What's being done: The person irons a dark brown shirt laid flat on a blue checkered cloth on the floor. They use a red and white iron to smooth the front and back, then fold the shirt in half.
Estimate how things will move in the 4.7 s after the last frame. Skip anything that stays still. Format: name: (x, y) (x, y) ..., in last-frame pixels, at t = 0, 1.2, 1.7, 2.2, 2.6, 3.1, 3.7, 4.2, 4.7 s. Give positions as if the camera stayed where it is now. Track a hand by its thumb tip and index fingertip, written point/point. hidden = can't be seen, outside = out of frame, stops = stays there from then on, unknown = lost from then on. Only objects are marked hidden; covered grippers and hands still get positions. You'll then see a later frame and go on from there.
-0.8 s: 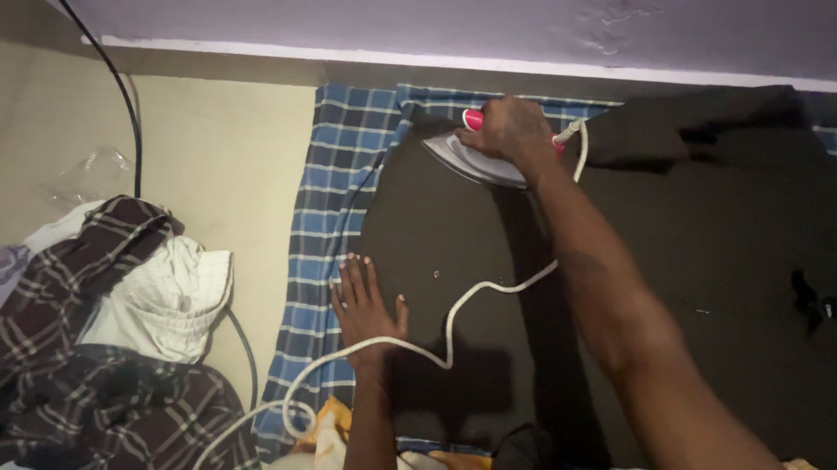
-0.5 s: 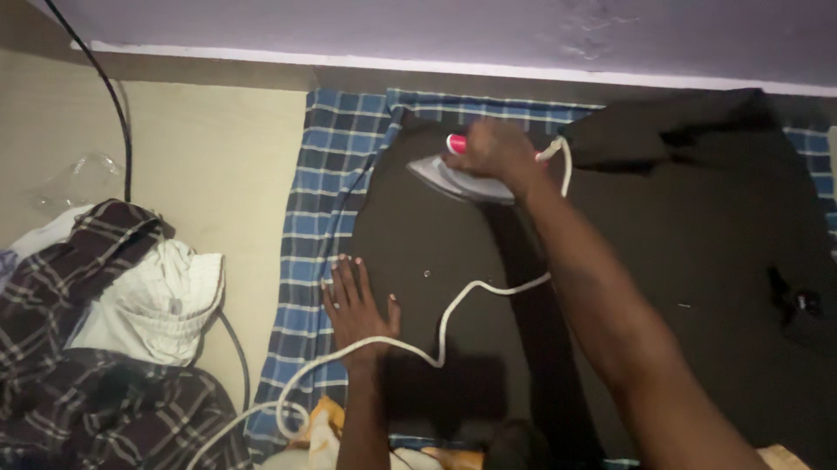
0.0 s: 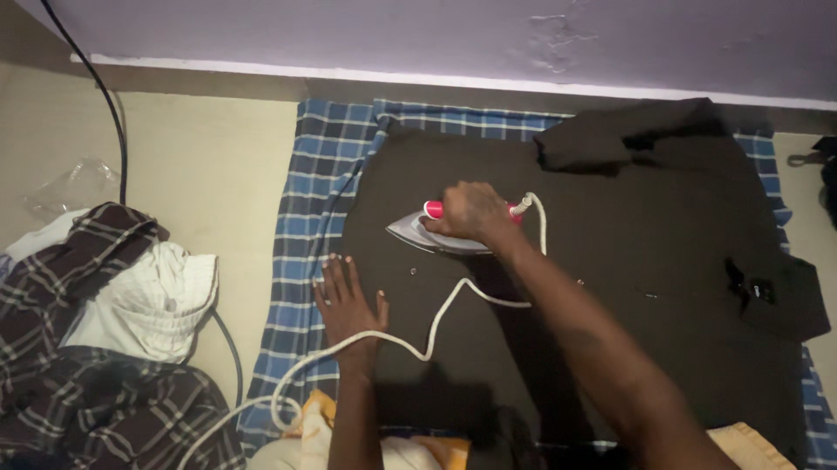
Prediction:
red and white corded iron: (452, 230) (443, 196) (417, 244) (402, 222) (405, 218) (407, 244) (407, 230) (429, 240) (437, 199)
left hand: (381, 292)/(344, 256) (381, 290)/(343, 253) (403, 292)/(355, 258) stops
right hand: (422, 226)/(462, 225) (411, 186)/(444, 182) (385, 237)/(419, 223) (368, 211)/(405, 204) (371, 210)/(408, 201) (374, 239)/(403, 228) (373, 227)/(409, 216) (397, 233)/(432, 223) (409, 189)/(442, 181)

